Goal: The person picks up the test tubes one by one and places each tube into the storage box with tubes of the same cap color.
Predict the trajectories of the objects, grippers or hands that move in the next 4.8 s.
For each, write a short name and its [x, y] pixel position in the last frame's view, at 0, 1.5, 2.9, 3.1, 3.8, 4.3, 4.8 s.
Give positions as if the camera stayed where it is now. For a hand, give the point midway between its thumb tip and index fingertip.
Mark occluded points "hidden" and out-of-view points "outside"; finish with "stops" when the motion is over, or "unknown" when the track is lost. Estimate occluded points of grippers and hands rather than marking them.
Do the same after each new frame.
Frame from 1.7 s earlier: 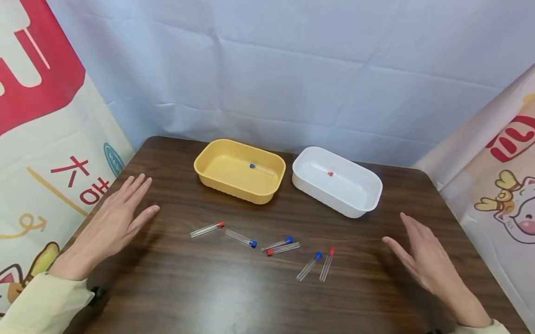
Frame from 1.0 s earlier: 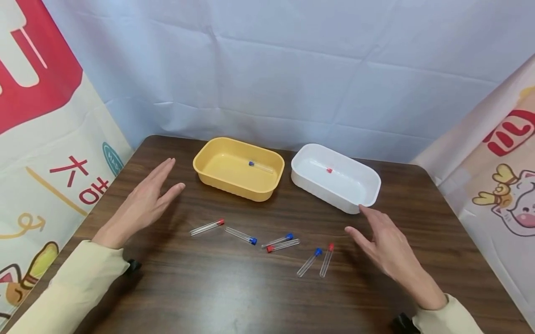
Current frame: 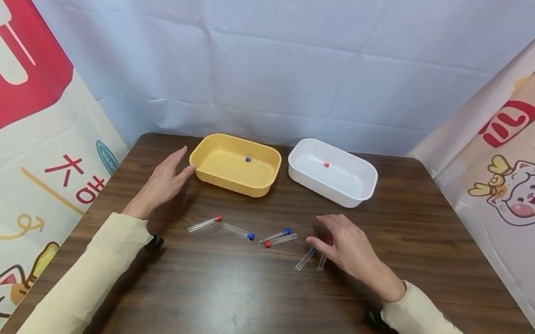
blue-capped test tube: [306, 258] [304, 258] [300, 246] [302, 243] [306, 238] stops
right hand: [318, 229] [311, 256] [314, 237] [314, 230] [312, 230] [311, 237] [310, 237]

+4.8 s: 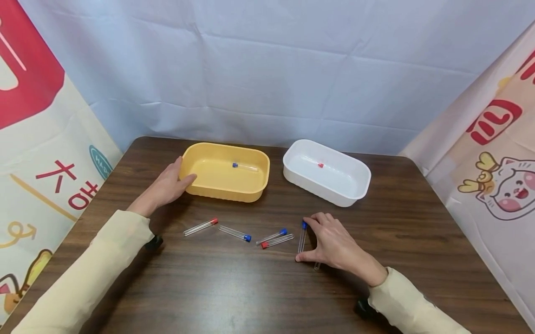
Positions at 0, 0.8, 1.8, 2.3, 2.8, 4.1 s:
blue-capped test tube: [303, 238] [304, 238] [304, 238] [304, 238] [306, 237] [272, 178]
left hand: [193, 164] [187, 177] [188, 179] unknown

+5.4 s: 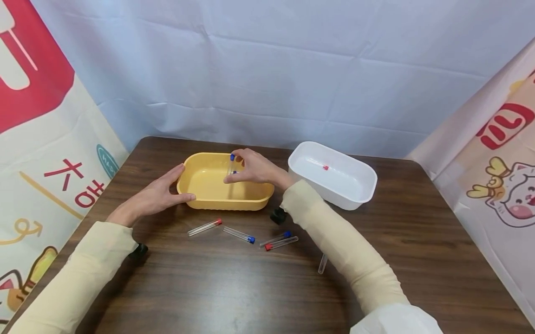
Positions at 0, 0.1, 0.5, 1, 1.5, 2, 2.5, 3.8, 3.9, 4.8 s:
blue-capped test tube: [232, 166] [230, 166] [224, 169] [220, 172] [221, 184] stops
right hand: [234, 167] [232, 167] [228, 170] [224, 175] [227, 173] [235, 167] [246, 168] [261, 218] [259, 222] [251, 234]

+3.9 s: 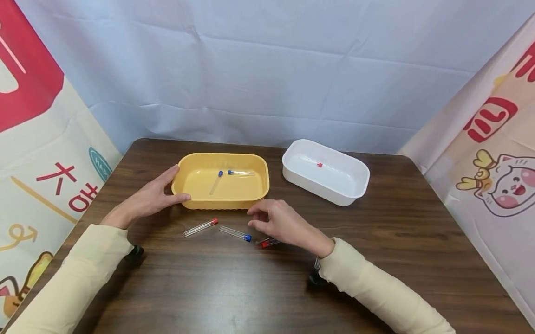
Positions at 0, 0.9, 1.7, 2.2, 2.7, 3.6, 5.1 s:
blue-capped test tube: [236, 233] [235, 234] [233, 233] [233, 235] [233, 235] [233, 234] [227, 243]
right hand: [255, 220] [247, 232] [241, 239] [239, 233] [237, 233] [236, 236] [231, 247]

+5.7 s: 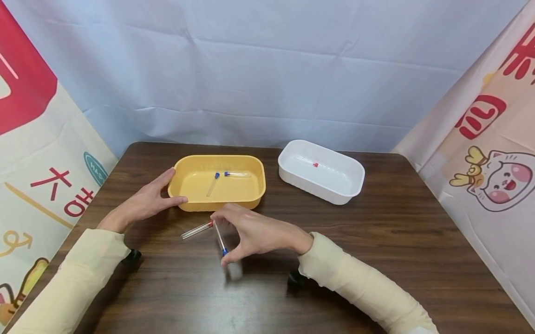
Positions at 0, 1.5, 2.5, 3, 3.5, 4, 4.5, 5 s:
blue-capped test tube: [221, 238] [220, 172] [204, 171] [202, 174] [194, 184] [198, 186] stops
right hand: [222, 243] [224, 176] [207, 175] [205, 175] [205, 177] [209, 173] [216, 172] [237, 190]

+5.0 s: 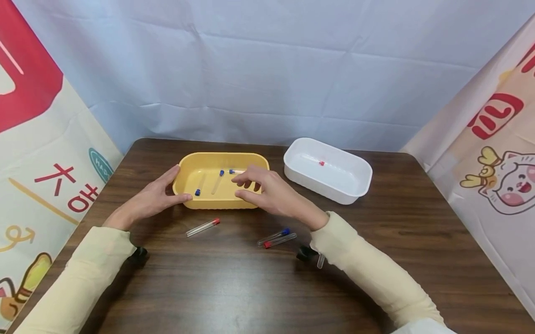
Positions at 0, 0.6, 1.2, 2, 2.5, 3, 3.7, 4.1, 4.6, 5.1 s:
blue-capped test tube: [274, 237] [274, 237] [274, 237] [274, 238] [272, 229] [276, 224] [283, 217] [286, 214] [288, 213] [283, 213]
right hand: [242, 189] [275, 210] [289, 221] [284, 229] [284, 228] [288, 223] [295, 220] [295, 217] [294, 214] [292, 209]

